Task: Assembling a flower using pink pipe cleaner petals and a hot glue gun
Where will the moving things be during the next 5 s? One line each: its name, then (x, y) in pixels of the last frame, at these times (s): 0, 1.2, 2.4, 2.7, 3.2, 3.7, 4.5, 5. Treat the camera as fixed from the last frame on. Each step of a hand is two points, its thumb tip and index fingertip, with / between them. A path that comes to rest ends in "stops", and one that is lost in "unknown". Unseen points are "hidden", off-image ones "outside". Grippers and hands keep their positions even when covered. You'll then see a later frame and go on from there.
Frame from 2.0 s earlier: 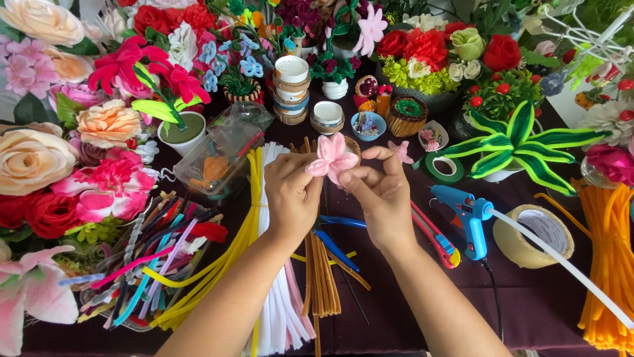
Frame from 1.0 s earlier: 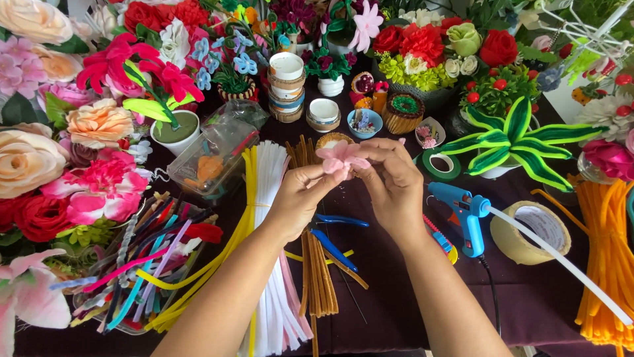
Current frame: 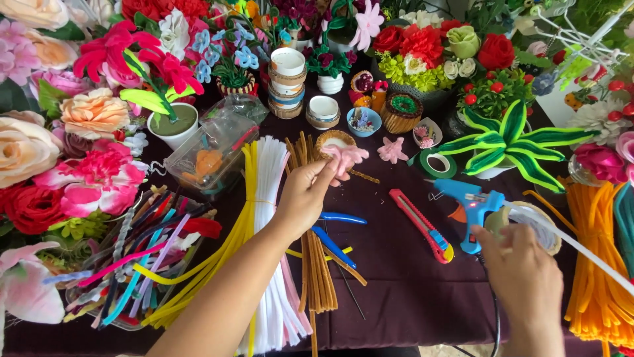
blue hot glue gun: (474, 203) (448, 212) (393, 206) (392, 207) (392, 205) (394, 204) (413, 209) (464, 197)
left hand: (336, 162)/(351, 171) (344, 171)/(353, 165) (340, 170)/(351, 169) (340, 171)/(348, 163) (340, 170)/(348, 164) (341, 168)/(348, 163) (339, 167)/(345, 157) (340, 164)/(345, 158)
right hand: (478, 229)/(504, 240) (435, 244)/(449, 226) (396, 232)/(408, 206) (396, 232)/(407, 202) (395, 231)/(406, 205) (398, 233)/(411, 206) (408, 244)/(423, 208) (449, 215)/(468, 222)

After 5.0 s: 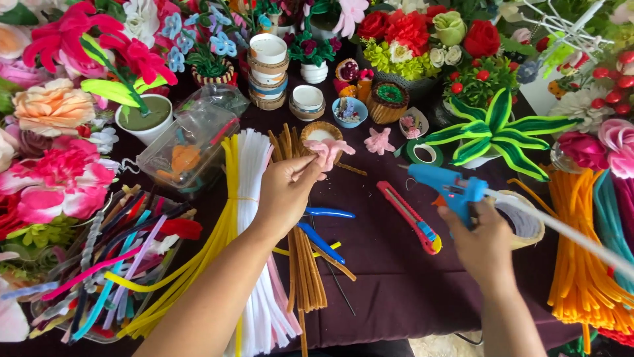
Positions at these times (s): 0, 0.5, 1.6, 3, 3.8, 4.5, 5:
pink pipe cleaner flower: (329, 151) (329, 152) (339, 159) (333, 165) (335, 164) (338, 161) (337, 158)
left hand: (325, 158)/(331, 152) (329, 158)/(334, 152) (326, 159)/(322, 149) (334, 161)/(335, 161) (339, 156)/(333, 161) (338, 161)/(338, 171) (336, 161)/(340, 164)
right hand: (437, 207)/(455, 212) (436, 231)/(464, 208) (347, 156)/(351, 166) (342, 170)/(352, 150) (345, 169)/(366, 165) (346, 166)/(372, 161) (342, 169)/(369, 152)

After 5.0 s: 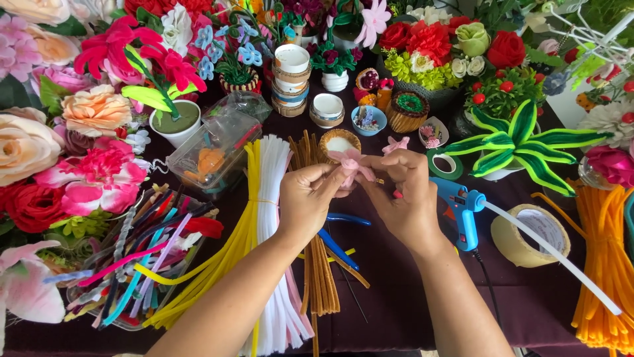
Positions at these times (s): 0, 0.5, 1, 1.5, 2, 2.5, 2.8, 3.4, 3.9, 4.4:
left hand: (351, 168)/(354, 171) (356, 178)/(362, 169) (355, 177)/(362, 175) (359, 170)/(364, 168) (365, 172)/(373, 166) (346, 171)/(353, 165) (345, 168)/(347, 166) (348, 175)/(350, 168) (354, 179)/(361, 174) (359, 183)/(366, 185)
right hand: (356, 177)/(384, 161) (374, 182)/(397, 192) (375, 177)/(378, 177) (359, 170)/(382, 156) (373, 169)/(384, 166) (384, 172)/(407, 164) (375, 170)/(385, 149) (375, 168)/(388, 152) (363, 176)/(384, 142) (363, 179)/(383, 150)

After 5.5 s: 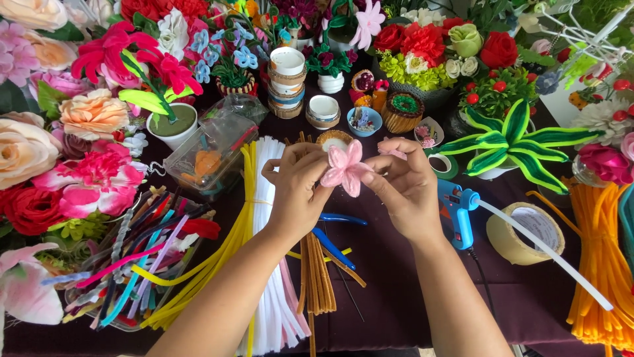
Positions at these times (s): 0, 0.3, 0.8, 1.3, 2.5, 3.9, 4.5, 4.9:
pink pipe cleaner flower: (346, 169) (348, 172) (343, 165) (342, 164) (343, 160) (349, 181) (341, 173) (339, 170)
left hand: (336, 170)/(340, 168) (339, 173)/(344, 174) (333, 167)/(336, 167) (333, 167)/(337, 168) (356, 168)/(365, 165) (342, 180)/(343, 185) (339, 174)/(333, 174) (338, 174)/(334, 176)
right hand: (364, 173)/(380, 146) (367, 171)/(386, 148) (347, 179)/(352, 178) (349, 174)/(352, 178) (347, 168)/(358, 166) (358, 172)/(359, 157) (348, 174)/(355, 156) (346, 172)/(357, 151)

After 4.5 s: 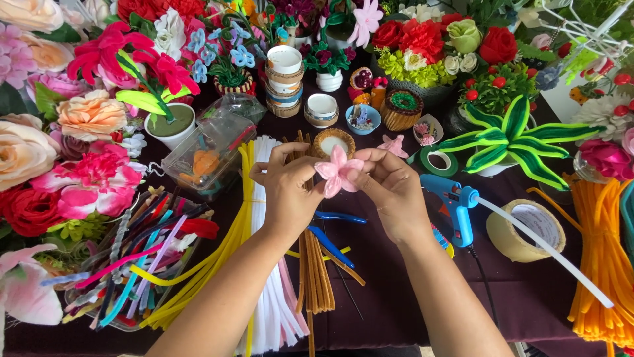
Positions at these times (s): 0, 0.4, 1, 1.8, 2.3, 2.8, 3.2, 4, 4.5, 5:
pink pipe cleaner flower: (339, 172) (336, 168) (335, 172) (301, 145) (311, 157) (321, 166) (325, 166) (332, 162) (329, 161) (328, 155)
left hand: (337, 173)/(331, 173) (335, 173)/(332, 174) (330, 169)/(329, 175) (323, 151)/(321, 147) (320, 163)/(312, 153) (324, 174)/(319, 161) (323, 176)/(325, 161) (332, 176)/(334, 163) (325, 162)/(327, 166) (322, 160)/(331, 158)
right hand: (346, 173)/(353, 154) (343, 170)/(355, 149) (344, 170)/(359, 153) (389, 106)/(391, 109) (372, 119)/(371, 122) (371, 122)/(369, 125) (374, 121)/(375, 128) (322, 142)/(318, 135) (325, 148)/(328, 128) (326, 136)/(325, 121)

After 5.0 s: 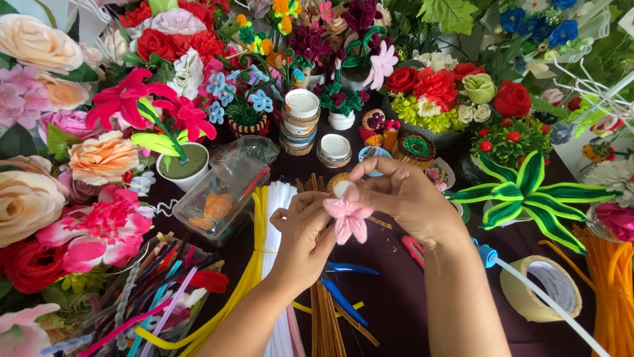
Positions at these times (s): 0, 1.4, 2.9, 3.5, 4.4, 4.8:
pink pipe cleaner flower: (349, 215) (370, 185) (348, 202) (339, 196) (351, 207) (354, 216)
left hand: (342, 219)/(351, 217) (340, 205)/(346, 204) (345, 213)/(342, 207) (339, 204)/(333, 195) (347, 216)/(341, 209) (354, 222)/(346, 216)
right hand: (348, 197)/(347, 179) (378, 168)/(384, 158) (387, 159)/(383, 152) (382, 164)/(385, 167) (379, 170)/(378, 162) (366, 214)/(354, 192)

